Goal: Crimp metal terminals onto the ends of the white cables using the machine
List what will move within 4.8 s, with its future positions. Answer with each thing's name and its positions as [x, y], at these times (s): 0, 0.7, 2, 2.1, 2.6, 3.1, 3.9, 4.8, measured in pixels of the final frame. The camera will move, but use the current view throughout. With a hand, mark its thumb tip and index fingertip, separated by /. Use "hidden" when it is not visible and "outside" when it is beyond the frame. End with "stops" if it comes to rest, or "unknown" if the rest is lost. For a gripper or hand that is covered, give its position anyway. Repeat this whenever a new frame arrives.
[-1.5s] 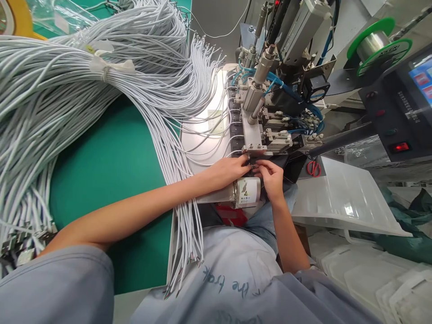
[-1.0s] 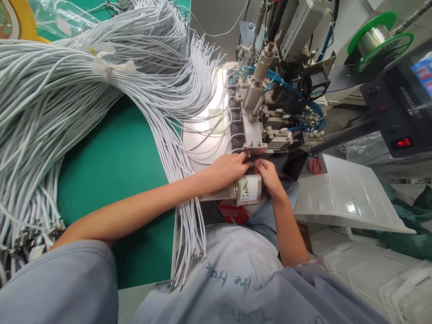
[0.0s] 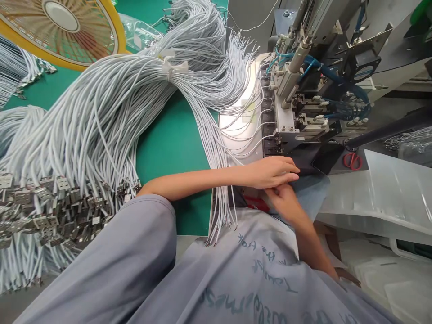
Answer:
white cable: [248, 187] [298, 164] [293, 164] [294, 164] [282, 149] [281, 148] [280, 148] [257, 142]
left hand: [297, 176]/[297, 175] [297, 163]/[298, 169] [294, 167]/[286, 171] [297, 170]/[288, 172] [277, 150]/[275, 155] [272, 149]/[274, 154] [267, 152]/[271, 151] [296, 174]/[300, 174]
right hand: [264, 185]/[260, 189] [304, 165]/[297, 163] [300, 161]/[290, 168] [299, 161]/[289, 168] [288, 148]/[286, 149] [285, 148]/[283, 152] [282, 146]/[283, 152] [263, 183]/[257, 185]

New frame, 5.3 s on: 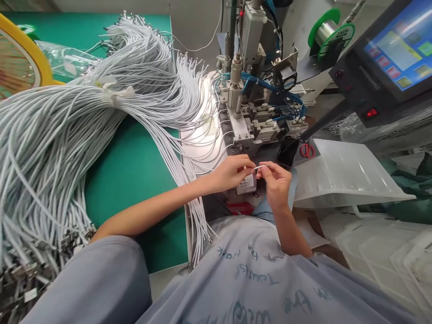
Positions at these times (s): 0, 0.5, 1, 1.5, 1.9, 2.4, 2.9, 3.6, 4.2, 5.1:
white cable: [256, 168] [255, 171] [254, 169] [250, 161] [245, 156] [244, 156] [243, 156] [229, 148] hidden hidden
white cable: hidden hidden hidden hidden hidden hidden hidden hidden [217, 210] [255, 165]
left hand: [252, 169]/[257, 173] [249, 172]/[257, 178] [245, 168]/[249, 172] [242, 166]/[242, 170] [236, 158]/[240, 160] [233, 160]/[240, 158] [233, 161]/[241, 159] [225, 154]/[226, 153] [247, 162]/[247, 164] [253, 167]/[259, 170]
right hand: [261, 167]/[257, 167] [258, 169]/[256, 174] [257, 168]/[255, 177] [254, 161]/[250, 165] [248, 152]/[247, 156] [247, 155]/[247, 157] [245, 153]/[247, 156] [223, 191]/[225, 199] [222, 198]/[220, 202] [258, 166]/[254, 168]

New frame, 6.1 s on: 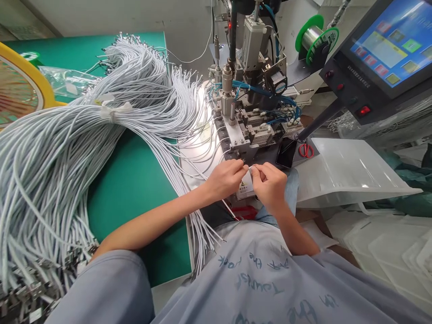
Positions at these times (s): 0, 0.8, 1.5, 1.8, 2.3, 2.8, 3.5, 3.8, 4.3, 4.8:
white cable: [248, 168] [247, 167] [246, 162] [242, 160] [241, 160] [242, 160] [241, 161] [241, 161] [233, 163] [221, 160]
left hand: [243, 170]/[245, 174] [246, 170]/[249, 175] [239, 166]/[245, 169] [233, 163]/[240, 164] [234, 163]/[240, 165] [235, 165]/[241, 164] [236, 164]/[242, 164] [237, 164]/[241, 163] [225, 168]/[226, 172] [248, 175]/[248, 175]
right hand: [254, 168]/[250, 173] [252, 163]/[250, 158] [249, 161]/[249, 164] [246, 159]/[245, 161] [244, 159]/[245, 161] [246, 156]/[245, 159] [245, 158]/[246, 160] [244, 158]/[247, 162] [259, 158]/[259, 166] [226, 204]/[224, 210]

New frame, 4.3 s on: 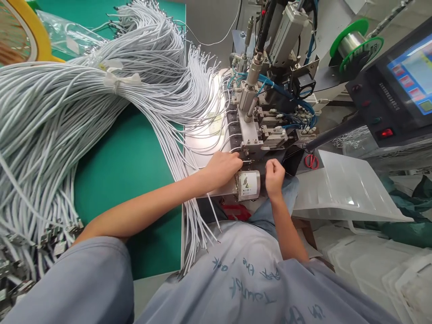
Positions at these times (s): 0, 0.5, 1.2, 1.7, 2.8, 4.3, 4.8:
white cable: [241, 161] [228, 156] hidden hidden hidden hidden hidden
white cable: hidden [224, 198] [260, 175] [262, 171] [255, 169] [249, 160] [236, 152]
left hand: [231, 165]/[231, 170] [256, 177]/[254, 176] [260, 168]/[258, 172] [255, 171]/[257, 177] [251, 170]/[250, 177] [241, 164]/[247, 162] [229, 157]/[229, 161]
right hand: [268, 161]/[266, 170] [226, 203]/[222, 208] [262, 176]/[258, 176] [262, 172]/[259, 176] [260, 163]/[256, 171] [252, 158]/[253, 161] [268, 161]/[265, 167]

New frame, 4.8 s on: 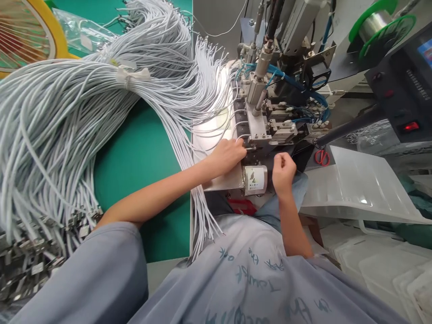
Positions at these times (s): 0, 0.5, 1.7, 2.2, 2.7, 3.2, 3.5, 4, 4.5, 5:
white cable: hidden [205, 202] [271, 170] [271, 172] [269, 173] [269, 170] [267, 167] [267, 168] [264, 161] [258, 156]
left hand: [236, 152]/[236, 156] [234, 148]/[237, 150] [271, 172]/[270, 177] [271, 174]/[271, 178] [268, 173]/[265, 178] [267, 173]/[264, 178] [253, 163]/[260, 169] [264, 170]/[267, 175] [259, 165]/[259, 171] [254, 157]/[254, 162]
right hand: [276, 156]/[273, 162] [203, 203]/[205, 205] [275, 167]/[269, 169] [274, 168]/[265, 171] [274, 169]/[267, 174] [272, 168]/[265, 168] [271, 168]/[270, 176] [272, 166]/[267, 171] [270, 158]/[266, 161] [263, 153]/[263, 156]

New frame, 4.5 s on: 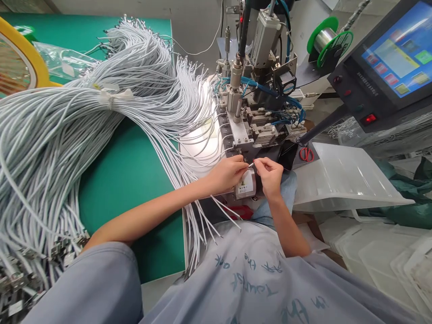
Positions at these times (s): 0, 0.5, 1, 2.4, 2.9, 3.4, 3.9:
left hand: [246, 169]/[247, 174] [241, 162]/[242, 167] [240, 162]/[244, 163] [238, 162]/[243, 160] stops
right hand: [255, 161]/[252, 164] [249, 157]/[250, 159] [247, 160]/[247, 162] [247, 159]/[248, 162] [246, 158]/[247, 162] [247, 156]/[246, 158] [247, 156]/[246, 159]

